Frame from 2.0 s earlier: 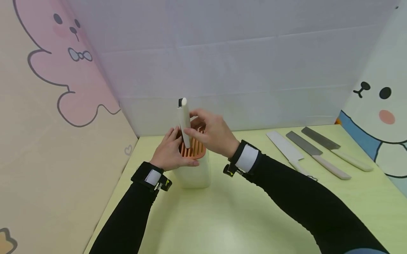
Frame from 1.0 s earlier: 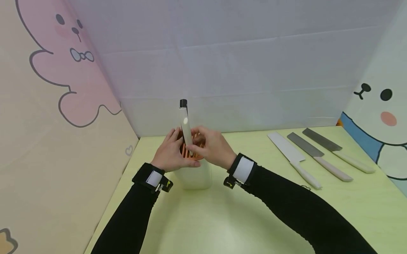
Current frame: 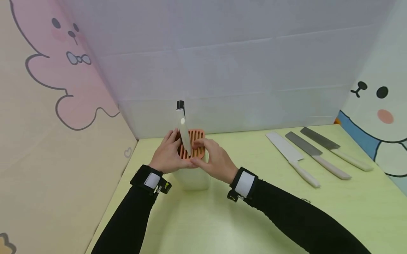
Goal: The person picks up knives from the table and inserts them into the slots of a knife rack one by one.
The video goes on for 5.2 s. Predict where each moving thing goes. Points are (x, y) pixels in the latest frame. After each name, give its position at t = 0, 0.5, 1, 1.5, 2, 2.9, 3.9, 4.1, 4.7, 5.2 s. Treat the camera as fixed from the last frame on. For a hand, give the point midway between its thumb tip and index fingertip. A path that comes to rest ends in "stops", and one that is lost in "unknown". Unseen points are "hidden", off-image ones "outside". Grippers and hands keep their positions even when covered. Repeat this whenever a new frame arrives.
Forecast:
all-white kitchen knife: (291, 157) (291, 157) (291, 157) (290, 157) (291, 157) (262, 166) (260, 171) (261, 171) (263, 166) (265, 163)
right hand: (191, 151) (207, 153) (276, 155) (296, 171) (295, 170) (275, 176) (286, 176) (286, 176) (288, 163) (286, 156)

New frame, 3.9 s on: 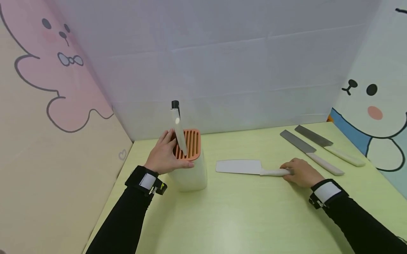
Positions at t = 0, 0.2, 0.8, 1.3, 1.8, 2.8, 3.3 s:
all-white kitchen knife: (256, 169) (256, 169) (257, 163) (260, 160) (260, 161) (270, 136) (245, 109)
right hand: (281, 174) (281, 174) (283, 161) (281, 154) (275, 159) (289, 125) (264, 93)

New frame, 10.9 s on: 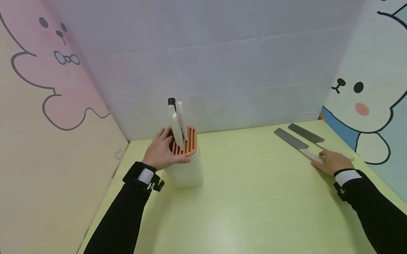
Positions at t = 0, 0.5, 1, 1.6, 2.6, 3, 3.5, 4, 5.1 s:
pink-handled knife with gray blade: (303, 149) (304, 151) (310, 155) (320, 171) (323, 219) outside outside (262, 218) (221, 154)
left hand: (182, 146) (183, 145) (183, 147) (163, 160) (204, 193) (225, 200) (227, 204) (220, 195) (229, 188)
right hand: (314, 159) (313, 161) (312, 164) (314, 173) (297, 192) (285, 203) (278, 217) (269, 165) (237, 148)

